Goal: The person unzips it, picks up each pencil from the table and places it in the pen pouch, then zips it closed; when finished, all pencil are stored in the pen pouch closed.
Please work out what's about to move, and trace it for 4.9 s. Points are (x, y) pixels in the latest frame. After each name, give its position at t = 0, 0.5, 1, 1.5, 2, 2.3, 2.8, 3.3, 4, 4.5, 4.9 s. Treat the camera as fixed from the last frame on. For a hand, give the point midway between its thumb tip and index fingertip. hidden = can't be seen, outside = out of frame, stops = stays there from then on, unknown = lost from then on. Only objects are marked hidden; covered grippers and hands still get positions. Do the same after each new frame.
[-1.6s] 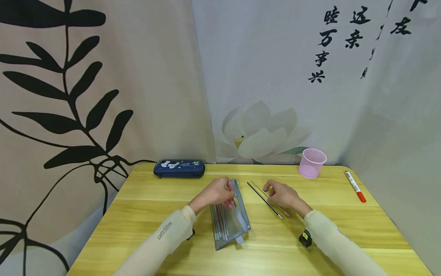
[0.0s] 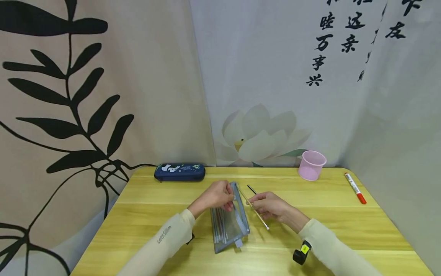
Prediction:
yellow pencil: (254, 209) (244, 210) (238, 212) hidden hidden hidden hidden hidden hidden hidden hidden
right hand: (246, 205) (237, 204) (232, 204) (235, 203) (247, 199) (255, 193) (260, 199) (260, 200) (261, 200) (261, 200) (257, 201)

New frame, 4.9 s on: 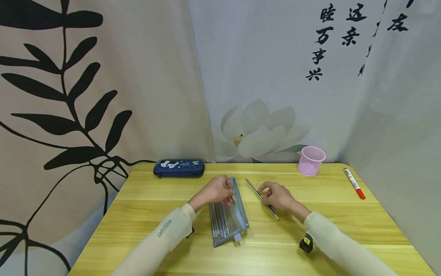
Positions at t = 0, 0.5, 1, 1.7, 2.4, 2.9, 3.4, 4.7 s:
black pencil: (262, 199) (249, 201) (245, 203) (238, 205) hidden hidden hidden hidden
left hand: (228, 192) (228, 191) (228, 191) (230, 191) (229, 191) (229, 191) (229, 191) (229, 174)
right hand: (256, 197) (244, 199) (240, 200) (233, 200) (233, 198) (238, 186) (234, 182) (235, 179)

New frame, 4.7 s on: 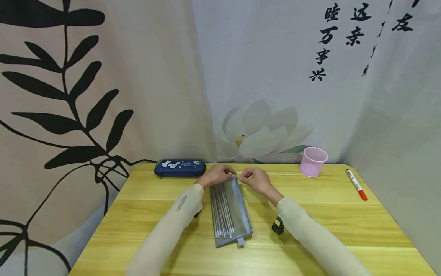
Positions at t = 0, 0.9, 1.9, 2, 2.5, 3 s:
gray mesh pen pouch: (230, 212) (229, 215) (232, 201) (232, 200) (242, 203) (246, 204)
left hand: (230, 175) (229, 180) (220, 170) (219, 169) (215, 176) (213, 183)
right hand: (237, 179) (236, 181) (247, 194) (251, 198) (273, 201) (276, 193)

